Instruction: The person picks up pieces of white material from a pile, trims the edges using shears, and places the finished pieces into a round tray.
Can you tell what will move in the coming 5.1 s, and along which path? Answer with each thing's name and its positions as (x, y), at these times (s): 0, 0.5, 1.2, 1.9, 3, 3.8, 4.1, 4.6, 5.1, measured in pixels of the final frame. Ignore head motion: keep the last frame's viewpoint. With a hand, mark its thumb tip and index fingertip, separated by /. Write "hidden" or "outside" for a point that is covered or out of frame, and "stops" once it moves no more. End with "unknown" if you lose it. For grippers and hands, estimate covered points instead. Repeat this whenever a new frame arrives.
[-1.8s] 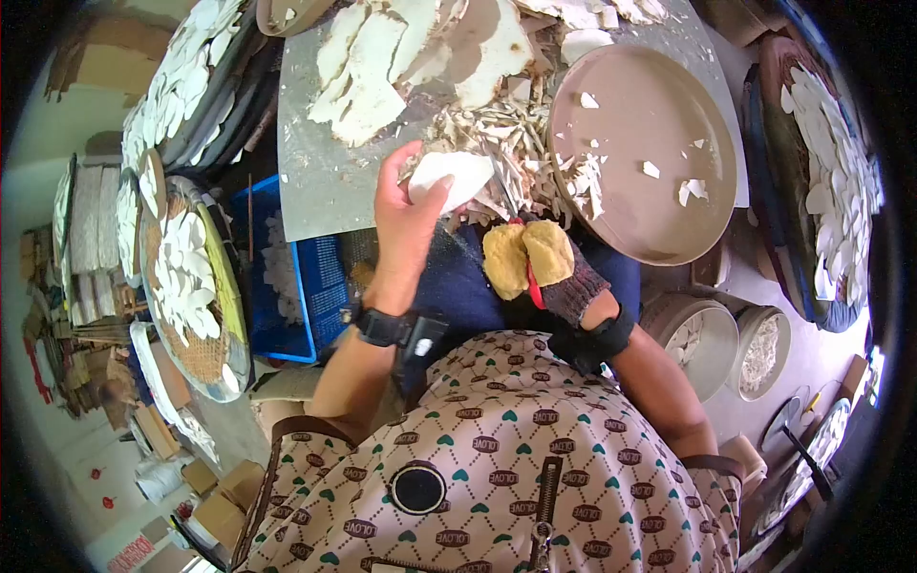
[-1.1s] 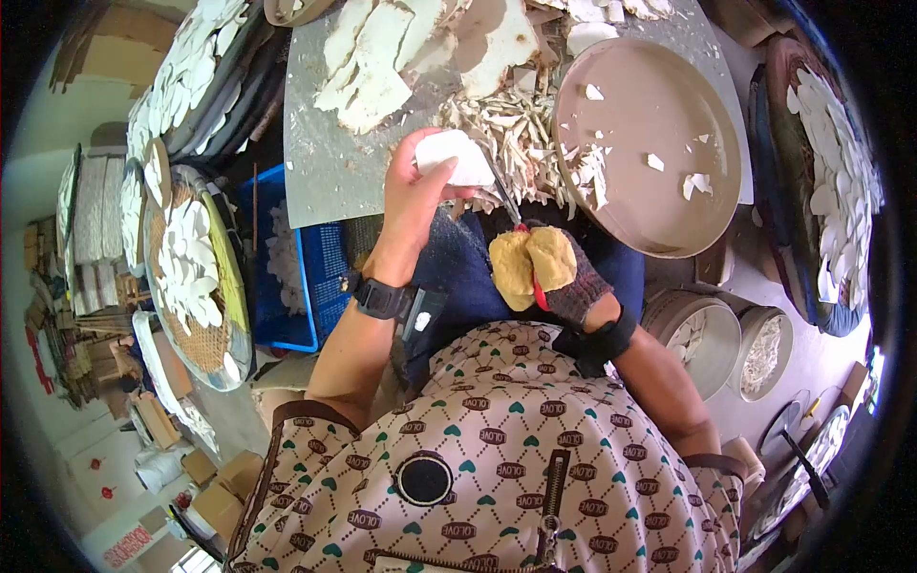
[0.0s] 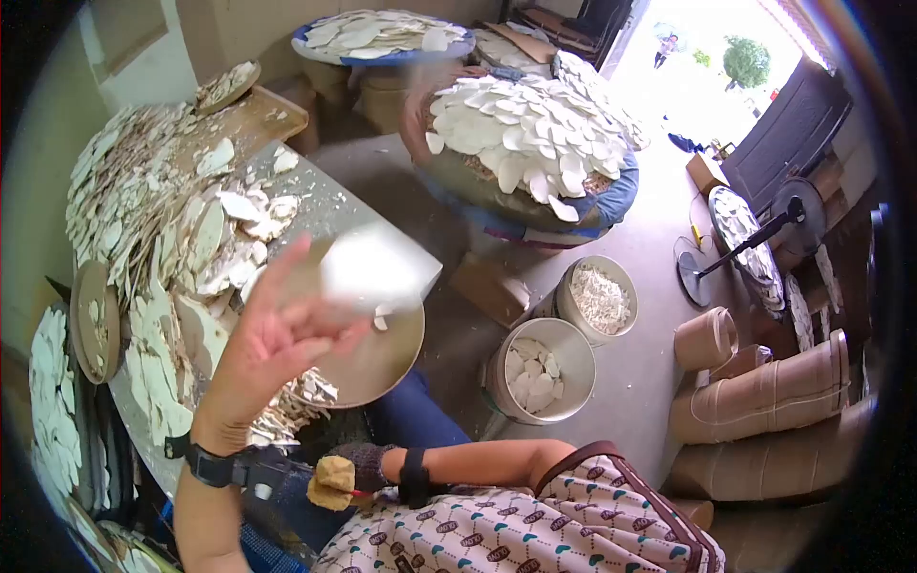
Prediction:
shears with padded yellow and red handles: (318, 477) (325, 477) (323, 476) (325, 471) (318, 459) (302, 448) (305, 445) (317, 446) (316, 449)
left hand: (335, 350)/(321, 260) (324, 399)/(327, 366) (266, 453)/(268, 428) (264, 443)/(267, 427) (245, 449)/(244, 434) (220, 467)/(223, 455) (205, 465)/(206, 454) (156, 384)/(143, 379) (137, 411)/(137, 408)
right hand: (321, 483)/(336, 484) (331, 487)/(338, 482) (331, 485)/(339, 480) (338, 479)/(343, 474) (324, 472)/(328, 466) (308, 450)/(301, 455) (312, 447)/(306, 450) (329, 462)/(321, 459) (328, 459)/(323, 457)

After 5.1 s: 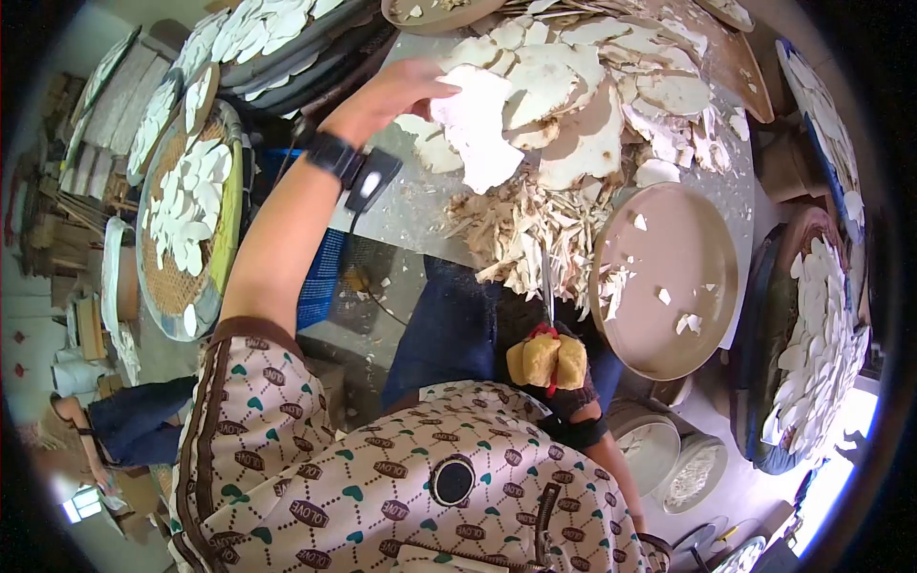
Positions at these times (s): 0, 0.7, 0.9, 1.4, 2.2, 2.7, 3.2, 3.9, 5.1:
shears with padded yellow and red handles: (547, 331) (527, 339) (527, 338) (529, 334) (542, 333) (549, 335) (550, 337) (550, 340) (566, 336)
white slice with wavy edges: (477, 126) (456, 193) (450, 217) (433, 213) (533, 166) (546, 188) (539, 238) (528, 218) (577, 221)
left hand: (455, 93)/(452, 90) (459, 198)/(473, 200) (455, 216)/(471, 219) (443, 218)/(438, 175) (476, 201)/(475, 174) (476, 216)/(476, 190) (451, 244)/(472, 224) (470, 230)/(455, 188) (528, 240)/(515, 196)
right hand: (547, 352)/(539, 339) (531, 334)/(508, 345) (529, 331)/(507, 344) (536, 330)/(514, 345) (539, 352)/(532, 344) (551, 353)/(545, 338) (550, 355)/(545, 341) (554, 355)/(545, 344) (568, 354)/(554, 333)

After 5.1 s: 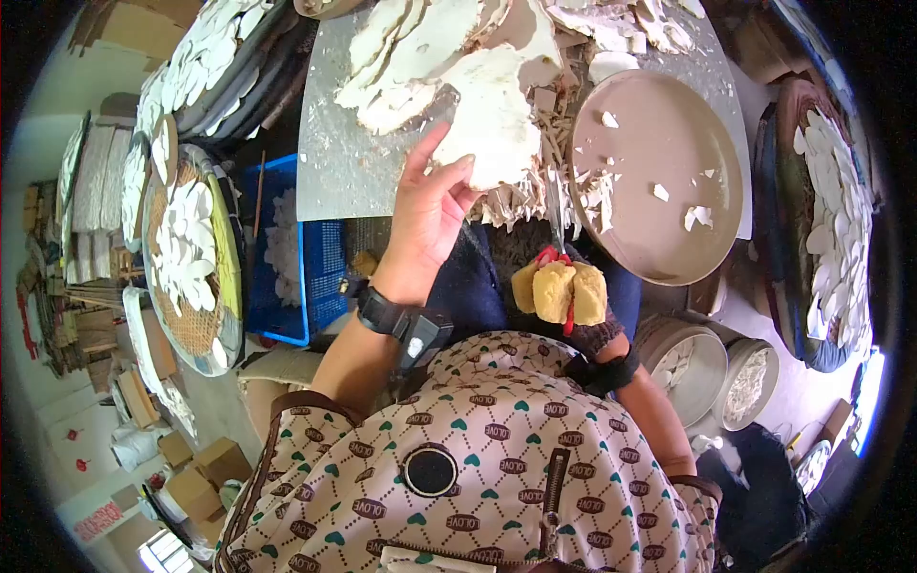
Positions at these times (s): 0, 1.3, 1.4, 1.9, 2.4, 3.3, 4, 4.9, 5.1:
shears with padded yellow and red handles: (559, 259) (542, 237) (542, 235) (531, 227) (527, 216) (536, 218) (527, 242) (520, 245) (523, 237)
white slice with wavy edges: (490, 120) (510, 133) (511, 132) (505, 143) (500, 151) (474, 178) (471, 177) (472, 174) (483, 186)
left hand: (469, 164)/(447, 127) (507, 176)/(481, 131) (509, 175)/(483, 130) (502, 179)/(479, 137) (492, 190)/(477, 143) (473, 183)/(470, 143) (460, 181)/(457, 155) (468, 172)/(459, 148) (480, 182)/(473, 154)
right hand: (565, 277)/(547, 259) (542, 266)/(526, 250) (536, 263)/(523, 249) (512, 259)/(508, 242) (511, 250)/(504, 238) (557, 229)/(532, 217) (520, 265)/(507, 255) (513, 271)/(506, 256) (514, 263)/(507, 252)

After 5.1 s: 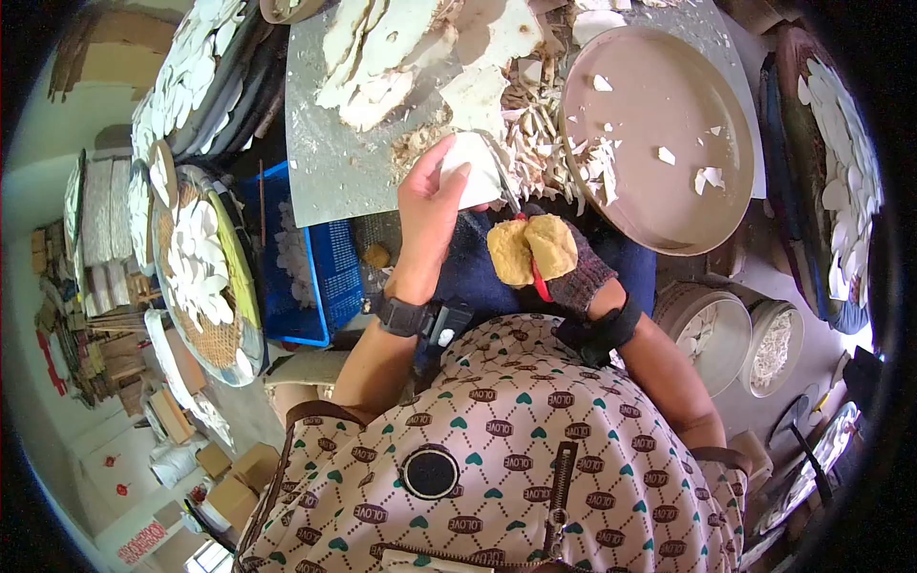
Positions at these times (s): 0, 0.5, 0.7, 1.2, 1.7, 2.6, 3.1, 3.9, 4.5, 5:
shears with padded yellow and red handles: (521, 219) (524, 220) (526, 220) (548, 254) (533, 265) (554, 246) (547, 245) (525, 257) (514, 250) (524, 243)
white slice with wavy edges: (471, 170) (476, 176) (473, 174) (465, 190) hidden hidden hidden hidden hidden hidden
jagged white offcut: (476, 99) (476, 99) (476, 99) (476, 99) (476, 99) (476, 99) (481, 110) (303, 376) hidden hidden
right hand: (514, 248)/(507, 236) (521, 244)/(507, 244) (515, 246)/(503, 245) (553, 269)/(540, 273) (525, 284)/(520, 294) (558, 271)/(545, 267) (561, 265)/(546, 251) (529, 286)/(527, 285) (520, 270)/(511, 267) (512, 288)/(515, 240)

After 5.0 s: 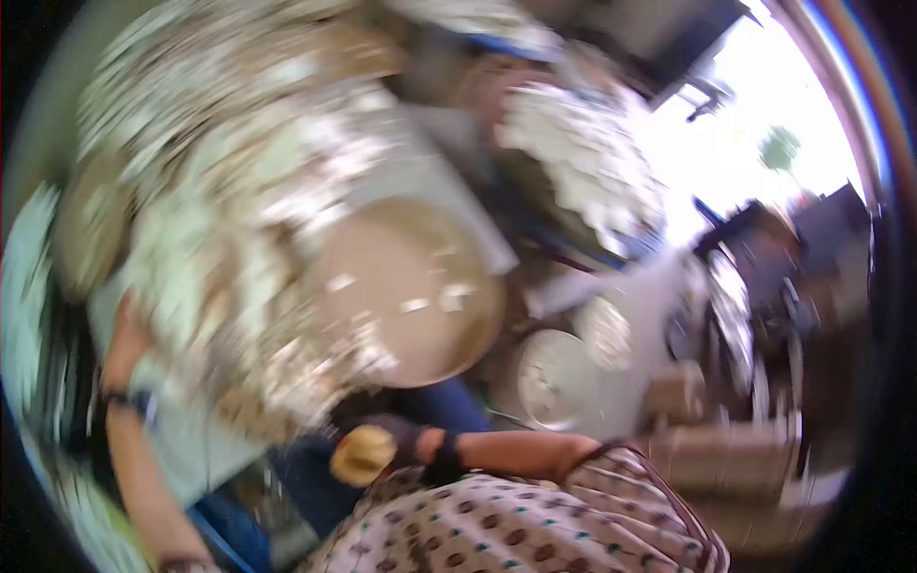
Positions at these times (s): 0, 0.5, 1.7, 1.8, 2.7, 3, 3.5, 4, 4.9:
white slice with brown edges: hidden hidden (186, 330) (202, 340) (203, 348) (213, 361) (215, 392) (224, 384) (272, 381)
left hand: (151, 334)/(135, 296) (135, 326)/(136, 286) (176, 393)/(165, 362) (186, 400)/(171, 367) (202, 392)/(192, 361) (188, 413)/(188, 391) (215, 429)/(204, 417) (227, 423)/(210, 409) (273, 410)/(237, 395)
right hand: (365, 471)/(344, 439) (346, 456)/(341, 445) (353, 452)/(353, 446) (357, 456)/(358, 452) (371, 462)/(366, 461) (383, 469)/(363, 442) (380, 449)/(370, 442) (380, 449)/(369, 444) (355, 424)/(336, 433)

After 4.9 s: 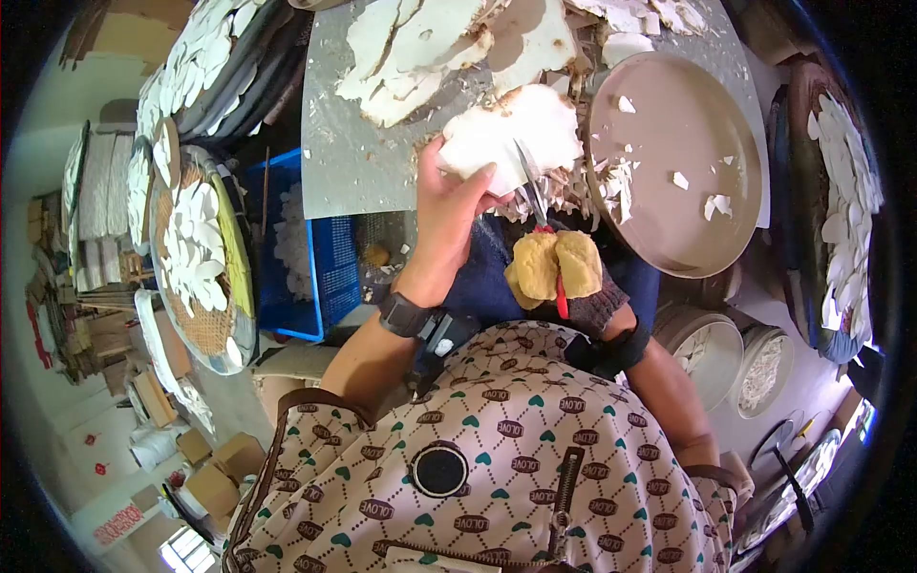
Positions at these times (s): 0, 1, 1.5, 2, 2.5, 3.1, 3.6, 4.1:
shears with padded yellow and red handles: (545, 232) (539, 212) (539, 216) (545, 216) (539, 222) (544, 224) (548, 223) (540, 222)
white slice with brown edges: (509, 140) (481, 146) (486, 165) (491, 166) (477, 150) (485, 159) (495, 168) (481, 160)
left hand: (491, 168)/(455, 135) (489, 159)/(456, 125) (494, 177)/(470, 133) (485, 173)/(471, 127) (471, 158)/(462, 124) (479, 166)/(477, 134) (486, 172)/(486, 147) (473, 157)/(457, 125)
right hand: (562, 243)/(536, 238) (530, 239)/(519, 232) (531, 246)/(520, 229) (540, 238)/(524, 226) (550, 240)/(524, 232) (555, 240)/(536, 231) (553, 247)/(536, 235) (560, 232)/(531, 227)

